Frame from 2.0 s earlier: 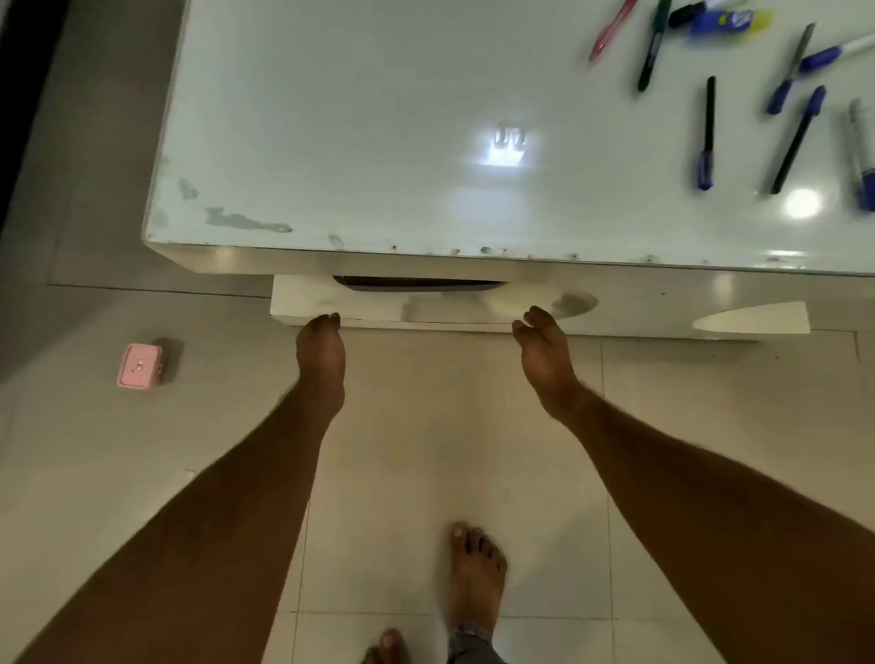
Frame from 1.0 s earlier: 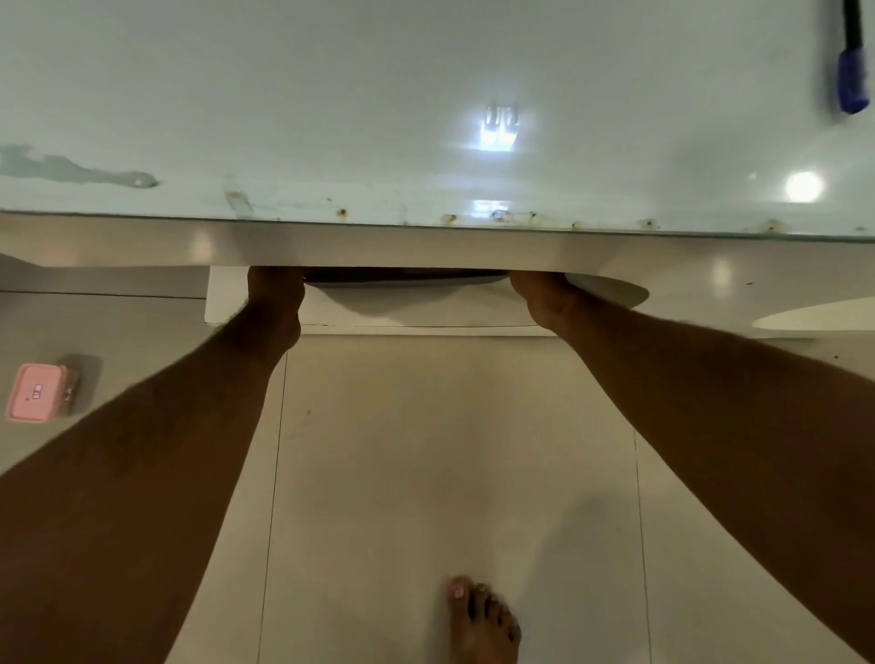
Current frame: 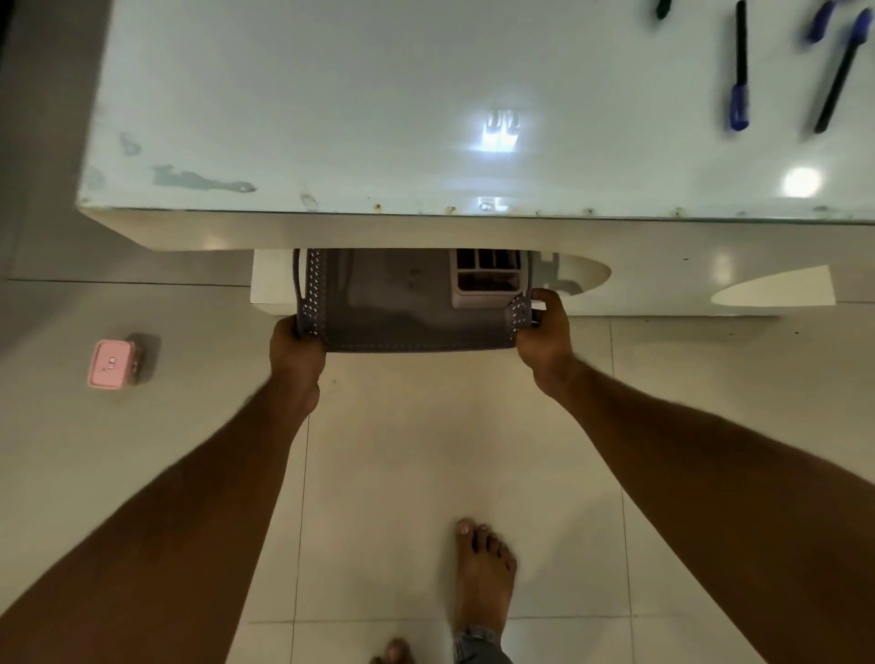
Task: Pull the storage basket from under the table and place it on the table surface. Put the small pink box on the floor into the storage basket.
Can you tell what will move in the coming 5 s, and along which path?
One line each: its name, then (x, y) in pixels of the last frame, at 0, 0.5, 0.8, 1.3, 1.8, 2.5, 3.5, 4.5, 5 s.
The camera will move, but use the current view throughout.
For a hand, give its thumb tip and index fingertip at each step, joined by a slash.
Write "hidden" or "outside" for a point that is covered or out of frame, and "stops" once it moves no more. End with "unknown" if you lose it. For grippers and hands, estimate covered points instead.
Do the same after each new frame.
gray perforated storage basket: (413, 297) (409, 353) (406, 404) (388, 464) (394, 317) (406, 36) (401, 22) stops
left hand: (321, 338)/(327, 324) (301, 443)/(310, 422) (275, 505)/(288, 497) (209, 634)/(206, 592) (145, 527)/(136, 456) (202, 156)/(207, 123) outside/(3, 154) outside (11, 379)/outside
right hand: (514, 317)/(521, 299) (527, 411)/(543, 382) (544, 481)/(564, 442) (588, 584)/(621, 513) (649, 466)/(690, 375) (605, 123)/(637, 66) (536, 41)/outside outside/(6, 312) (83, 366)/(97, 340)

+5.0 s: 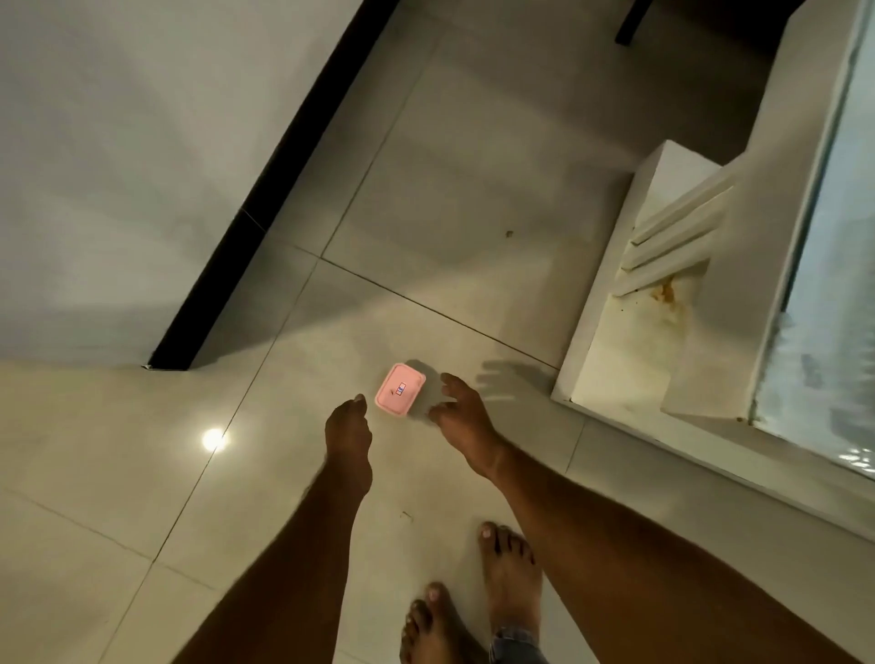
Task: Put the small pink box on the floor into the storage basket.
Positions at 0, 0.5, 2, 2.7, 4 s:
small pink box: (399, 390) (400, 388) (619, 408) outside outside
left hand: (363, 402)/(363, 410) (385, 393)/(375, 387) (586, 456)/(599, 403) outside outside
right hand: (432, 419)/(435, 387) (392, 401)/(400, 382) (652, 446)/(668, 344) outside outside

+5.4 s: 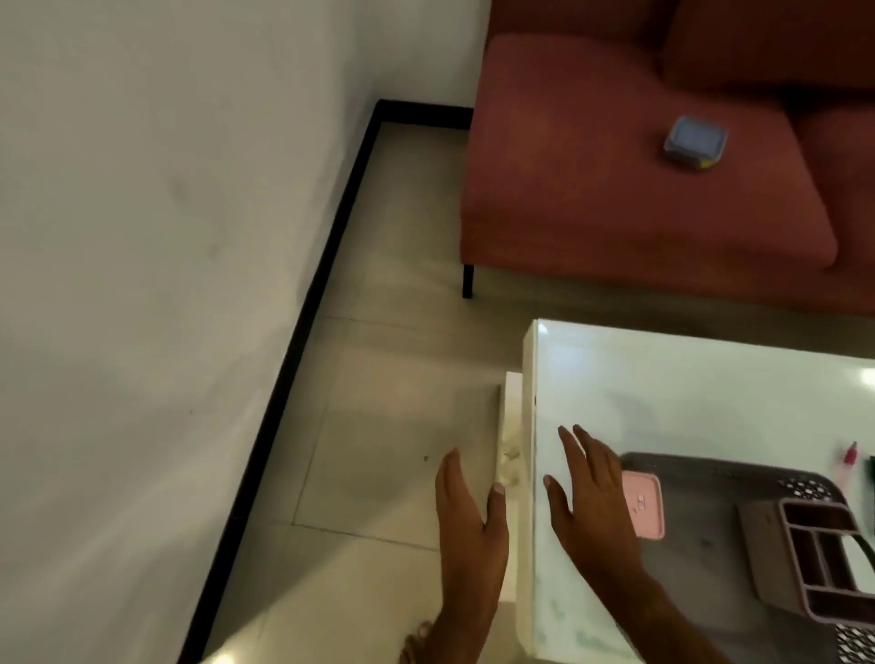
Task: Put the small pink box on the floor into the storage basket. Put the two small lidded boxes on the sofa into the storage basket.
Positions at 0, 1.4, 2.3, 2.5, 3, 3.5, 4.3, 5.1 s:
square box with blue-gray lid: (696, 142) (696, 142) (696, 142) (692, 144) (702, 155) (761, 209) (818, 390) (747, 530)
left hand: (496, 480)/(453, 445) (578, 138)/(562, 98) (670, 97)/(658, 80) (676, 115)/(660, 104) (694, 132)/(689, 127) (752, 174)/(759, 171) (822, 348)/(836, 345) (741, 497)/(782, 484)
right hand: (548, 481)/(565, 435) (625, 162)/(654, 140) (705, 132)/(736, 125) (703, 143)/(729, 139) (704, 153)/(735, 150) (761, 196)/(804, 212) (806, 380)/(858, 419) (726, 534)/(769, 581)

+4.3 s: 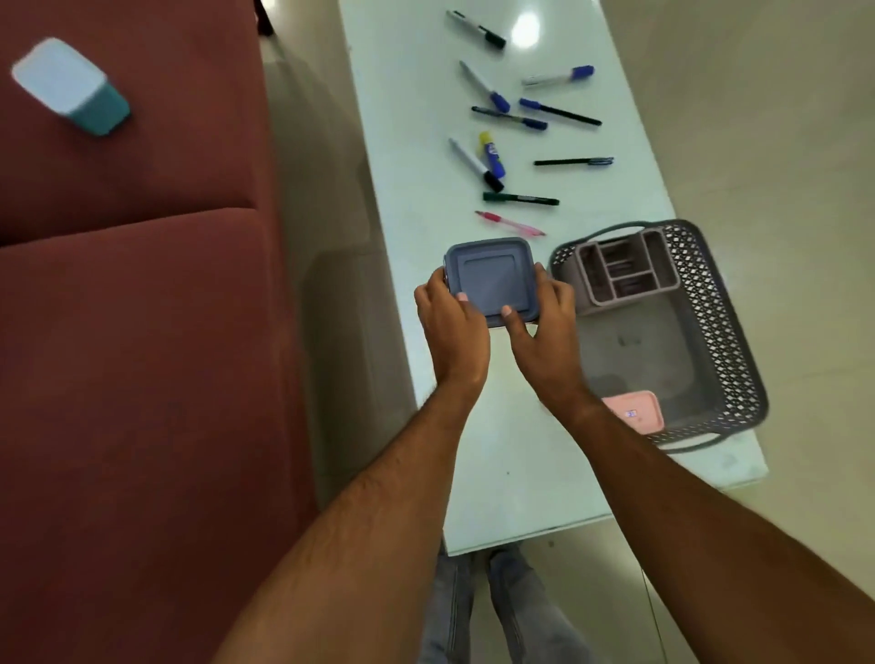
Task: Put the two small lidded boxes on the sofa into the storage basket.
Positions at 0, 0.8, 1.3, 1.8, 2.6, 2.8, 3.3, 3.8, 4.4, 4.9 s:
square box with blue-gray lid: (492, 279) (654, 343) (623, 339) (615, 346) (610, 354) stops
left hand: (459, 286)/(442, 267) (649, 366)/(616, 325) (606, 356)/(595, 345) (622, 368)/(604, 353) (464, 319)/(449, 295) (367, 296)/(354, 272) (212, 269)/(198, 247) (151, 233)/(135, 216) (45, 121)/(32, 121) (15, 60)/(37, 72)
right hand: (508, 307)/(540, 266) (677, 370)/(699, 335) (645, 363)/(660, 333) (633, 373)/(648, 343) (500, 325)/(512, 292) (409, 296)/(421, 260) (258, 247)/(259, 216) (192, 212)/(191, 182) (114, 114)/(132, 83) (72, 95)/(116, 70)

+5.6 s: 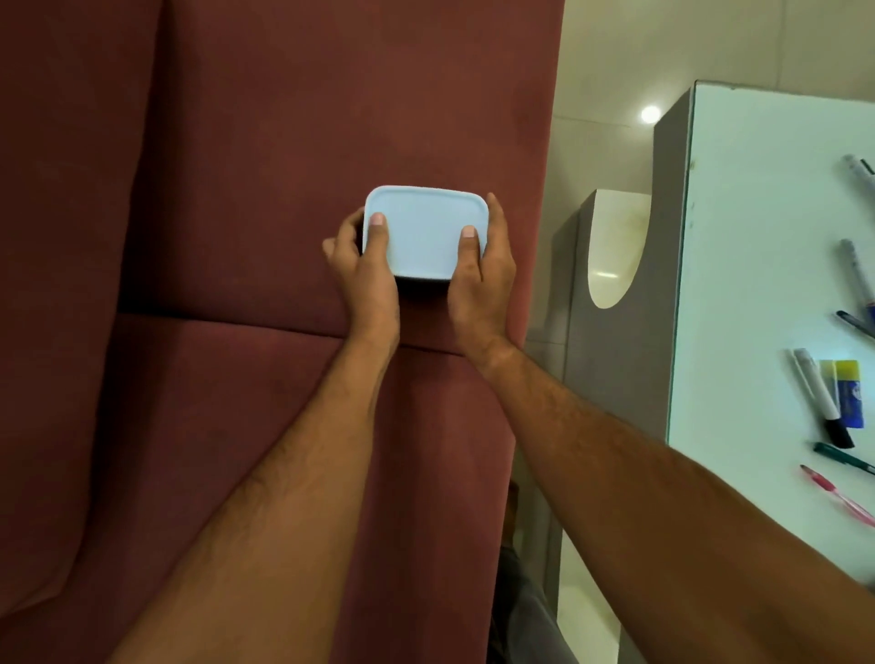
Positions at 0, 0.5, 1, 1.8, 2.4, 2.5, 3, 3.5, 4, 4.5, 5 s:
teal box with white lid: (425, 234) (499, 371) (636, 477) outside outside outside outside outside outside outside outside
left hand: (379, 218)/(381, 217) (455, 366)/(450, 358) (606, 464)/(586, 446) outside outside outside outside outside outside outside outside
right hand: (471, 228)/(493, 197) (558, 374)/(570, 340) (714, 498)/(729, 467) outside outside outside outside outside outside outside outside

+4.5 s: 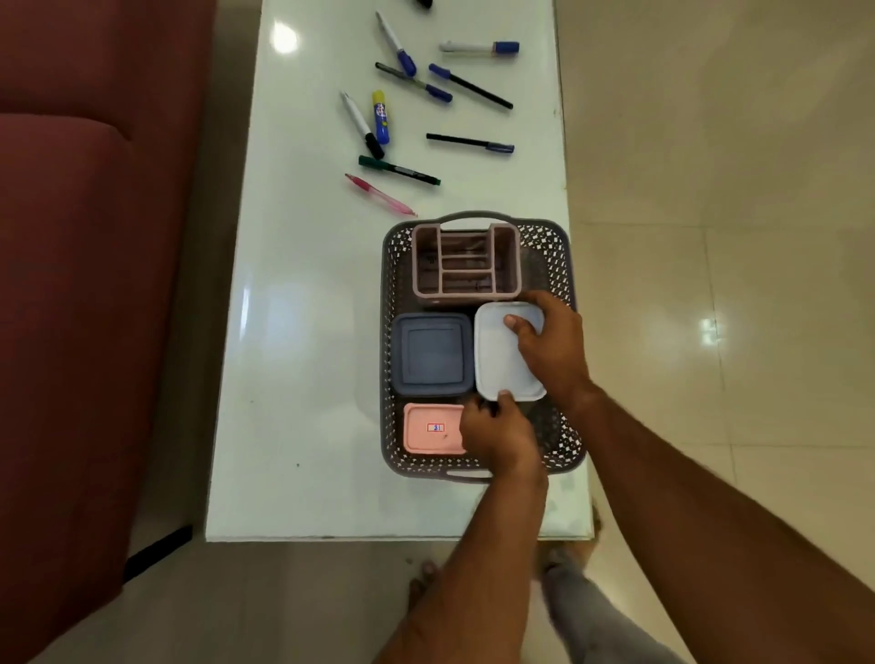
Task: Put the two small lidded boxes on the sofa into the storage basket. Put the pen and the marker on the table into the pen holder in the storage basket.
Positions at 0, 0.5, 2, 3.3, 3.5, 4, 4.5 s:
teal box with white lid: (510, 350) (504, 356) (501, 379) stops
white marker with black cap: (362, 125) (362, 125) (362, 125) (349, 101) (347, 74) (339, 38) outside
left hand: (505, 395)/(500, 391) (511, 383)/(508, 390) (398, 97)/(374, 103) (401, 60)/(393, 64) (403, 42)/(402, 47) (402, 30)/(387, 32) (390, 28)/(377, 25)
right hand: (513, 319)/(521, 299) (522, 285)/(527, 274) (430, 85)/(413, 63) (358, 63)/(339, 82) (359, 33)/(342, 54) (358, 10)/(342, 24) outside

